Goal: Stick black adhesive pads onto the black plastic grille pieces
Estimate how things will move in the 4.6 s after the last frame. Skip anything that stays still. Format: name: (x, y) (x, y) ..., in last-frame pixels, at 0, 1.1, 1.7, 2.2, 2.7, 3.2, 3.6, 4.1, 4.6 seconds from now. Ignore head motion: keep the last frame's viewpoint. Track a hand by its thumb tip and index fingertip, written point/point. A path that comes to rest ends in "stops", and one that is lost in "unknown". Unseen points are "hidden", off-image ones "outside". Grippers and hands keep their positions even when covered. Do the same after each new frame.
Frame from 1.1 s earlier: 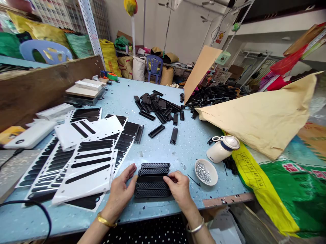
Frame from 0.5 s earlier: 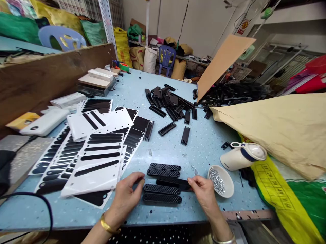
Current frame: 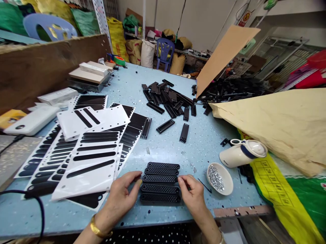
black plastic grille piece: (160, 198) (161, 197) (160, 191) stops
pinch of small silver nuts: hidden hidden hidden hidden hidden hidden (219, 169) (161, 175) (161, 175)
left hand: (141, 179)/(144, 175) (148, 173)/(149, 161) (143, 165)/(144, 156) (159, 189)/(162, 164) (148, 166)/(145, 153) (148, 164)/(144, 155) (149, 165)/(148, 156) (152, 165)/(158, 162) (153, 168)/(159, 163)
right hand: (180, 178)/(176, 181) (180, 175)/(175, 166) (218, 177)/(217, 172) (212, 177)/(209, 171) (209, 177)/(207, 169) (212, 174)/(207, 174) (217, 170)/(214, 172) (162, 177)/(157, 176) (164, 169)/(161, 169)

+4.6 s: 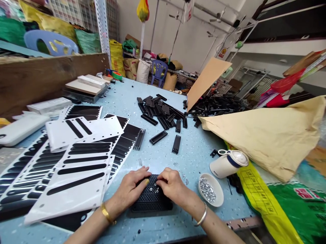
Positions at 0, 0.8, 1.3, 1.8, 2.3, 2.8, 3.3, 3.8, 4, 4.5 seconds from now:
left hand: (147, 180)/(153, 175) (143, 183)/(158, 178) (142, 184)/(157, 178) (131, 184)/(147, 176) (119, 190)/(143, 177) (125, 185)/(141, 177) unknown
right hand: (158, 182)/(154, 182) (168, 177)/(161, 175) (171, 187)/(161, 179) (179, 188)/(169, 178) (177, 187)/(168, 180) (178, 187)/(169, 179) (178, 185)/(168, 179) (175, 193)/(163, 183) (181, 193)/(168, 183) (179, 193)/(168, 185)

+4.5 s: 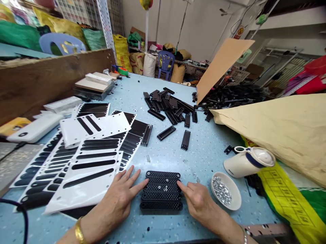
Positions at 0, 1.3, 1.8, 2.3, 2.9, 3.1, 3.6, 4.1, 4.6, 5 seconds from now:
right hand: (189, 192)/(177, 182) (188, 192)/(176, 183) (189, 192)/(176, 183) (188, 191)/(176, 183) (170, 181)/(168, 186) (174, 187)/(171, 190) (181, 194)/(171, 186) (193, 204)/(178, 189) (194, 205)/(178, 189) (195, 201)/(179, 189)

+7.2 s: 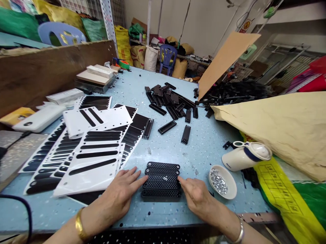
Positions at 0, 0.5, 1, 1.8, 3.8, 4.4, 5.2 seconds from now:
left hand: (129, 188)/(149, 177) (151, 191)/(165, 185) (151, 189)/(167, 179) (141, 193)/(161, 182) (127, 195)/(146, 184) stops
right hand: (186, 187)/(175, 178) (177, 193)/(166, 183) (182, 201)/(168, 183) (191, 197)/(178, 186) unknown

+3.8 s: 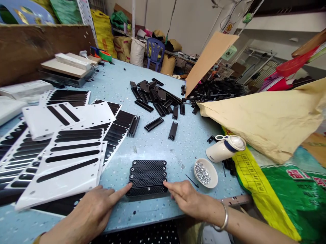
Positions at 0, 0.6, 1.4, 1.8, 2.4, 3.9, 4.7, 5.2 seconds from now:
left hand: (109, 199)/(131, 185) (108, 200)/(130, 184) (108, 198)/(131, 184) (109, 199)/(131, 185) (111, 197)/(132, 185) (113, 197)/(134, 185) (112, 198)/(133, 185) (125, 199)/(140, 186)

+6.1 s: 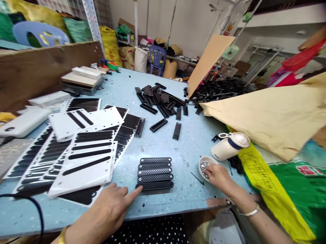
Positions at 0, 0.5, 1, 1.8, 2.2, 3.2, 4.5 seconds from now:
left hand: (120, 200)/(142, 188) (116, 203)/(139, 189) (121, 200)/(140, 188) (121, 201)/(140, 188) (121, 200)/(140, 188) (132, 193)/(141, 189) (132, 193)/(142, 188)
right hand: (206, 169)/(206, 174) (198, 174)/(193, 171) (172, 188)/(167, 185) (184, 198)/(170, 183) (185, 202)/(172, 182) (173, 182)/(167, 183) (170, 178)/(173, 182)

